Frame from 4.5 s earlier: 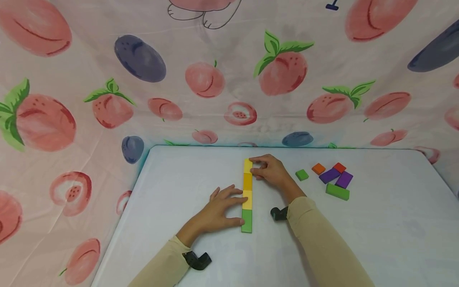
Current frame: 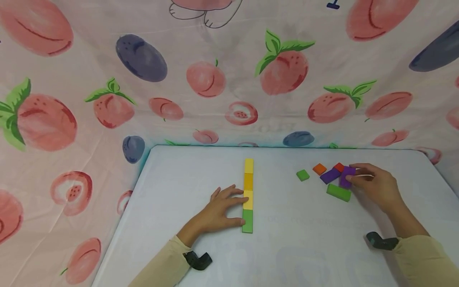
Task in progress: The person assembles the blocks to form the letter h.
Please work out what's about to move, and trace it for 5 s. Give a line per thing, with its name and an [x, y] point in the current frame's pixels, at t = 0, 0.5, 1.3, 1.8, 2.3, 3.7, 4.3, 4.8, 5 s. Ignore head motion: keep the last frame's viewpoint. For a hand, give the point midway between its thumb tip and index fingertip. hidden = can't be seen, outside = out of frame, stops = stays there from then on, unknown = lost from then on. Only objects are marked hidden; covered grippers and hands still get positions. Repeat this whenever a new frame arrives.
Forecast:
purple rectangular block: [347, 177] [335, 180] [304, 207] [298, 218] [296, 222] stops
right hand: [347, 171] [335, 175] [304, 201] [297, 212] [295, 217] [297, 225] [297, 221] [298, 221] [301, 213]

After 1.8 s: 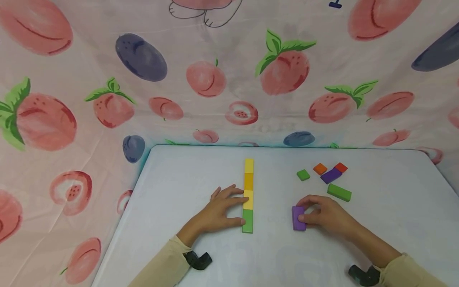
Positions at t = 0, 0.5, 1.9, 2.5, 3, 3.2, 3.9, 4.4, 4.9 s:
right hand: [298, 212] [295, 217] [297, 225] [298, 222] [298, 221] [301, 214] [336, 189] [340, 191] [334, 193]

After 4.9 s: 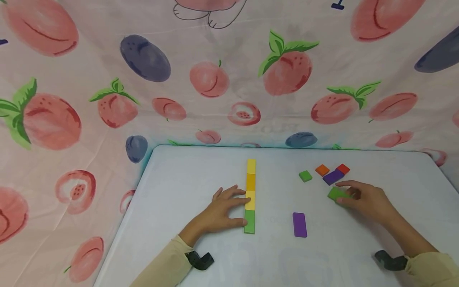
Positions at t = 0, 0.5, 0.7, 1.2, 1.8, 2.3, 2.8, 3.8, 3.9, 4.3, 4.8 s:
long green block: [339, 195] [333, 199] [329, 198] [317, 197] [306, 196] [298, 198] [298, 199] [297, 202] stops
right hand: [336, 194] [328, 193] [324, 192] [317, 192] [306, 192] [300, 194] [299, 194] [299, 200] [298, 200] [299, 200] [298, 205]

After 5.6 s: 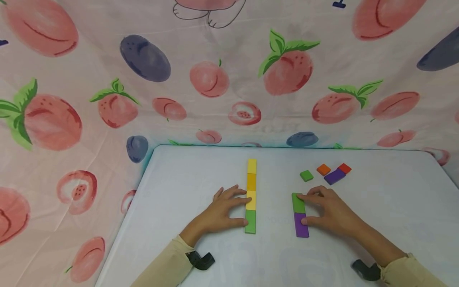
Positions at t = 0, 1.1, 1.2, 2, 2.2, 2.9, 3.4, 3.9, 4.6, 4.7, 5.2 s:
purple rectangular block: [334, 176] [334, 176] [334, 176] [334, 176] [334, 176] [334, 177] [334, 177] [335, 183] [315, 178] [312, 177] [289, 176]
right hand: [299, 209] [300, 209] [300, 209] [318, 187] [331, 177] [337, 173] [336, 176] [337, 183] [318, 178] [315, 177] [293, 175]

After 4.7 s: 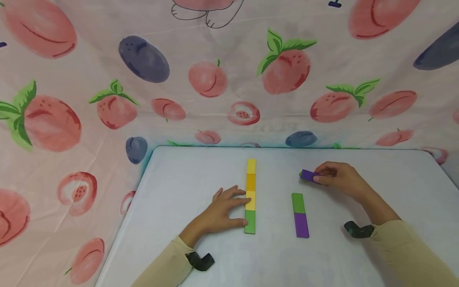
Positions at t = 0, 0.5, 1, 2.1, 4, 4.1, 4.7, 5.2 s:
purple rectangular block: [311, 176] [288, 175] [276, 181] [272, 180] [265, 178] stops
right hand: [314, 176] [292, 174] [279, 178] [277, 179] [271, 177] stops

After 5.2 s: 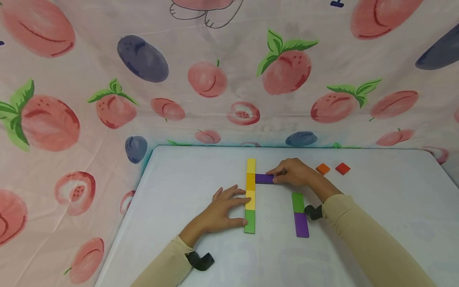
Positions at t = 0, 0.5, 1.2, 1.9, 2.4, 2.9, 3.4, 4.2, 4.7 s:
small green square block: hidden hidden hidden [311, 176] [310, 174] [311, 174] [311, 177] [287, 177] [283, 180]
right hand: [271, 178] [271, 178] [278, 165] [307, 167] [313, 173] [312, 175] [310, 177] [287, 175] [283, 178]

